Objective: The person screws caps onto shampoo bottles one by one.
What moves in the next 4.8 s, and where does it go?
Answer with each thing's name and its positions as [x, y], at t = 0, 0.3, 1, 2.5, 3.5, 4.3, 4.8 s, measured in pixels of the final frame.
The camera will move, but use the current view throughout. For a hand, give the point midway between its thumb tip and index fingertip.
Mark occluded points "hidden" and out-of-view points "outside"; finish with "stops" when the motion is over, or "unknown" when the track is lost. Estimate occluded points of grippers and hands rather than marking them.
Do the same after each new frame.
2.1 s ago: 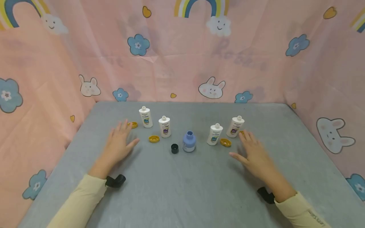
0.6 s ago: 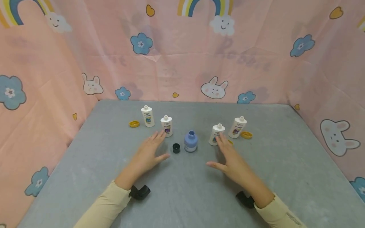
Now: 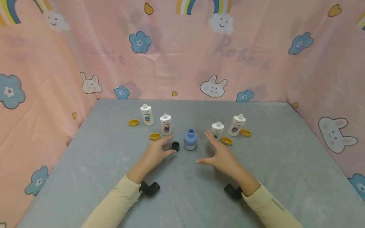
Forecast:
black bottle cap: [176, 146] [176, 146] [175, 145] [177, 124] [179, 124] [179, 125] [181, 126]
left hand: [181, 143] [181, 143] [184, 145] [184, 125] stops
right hand: [206, 145] [203, 143] [197, 139] [198, 134] stops

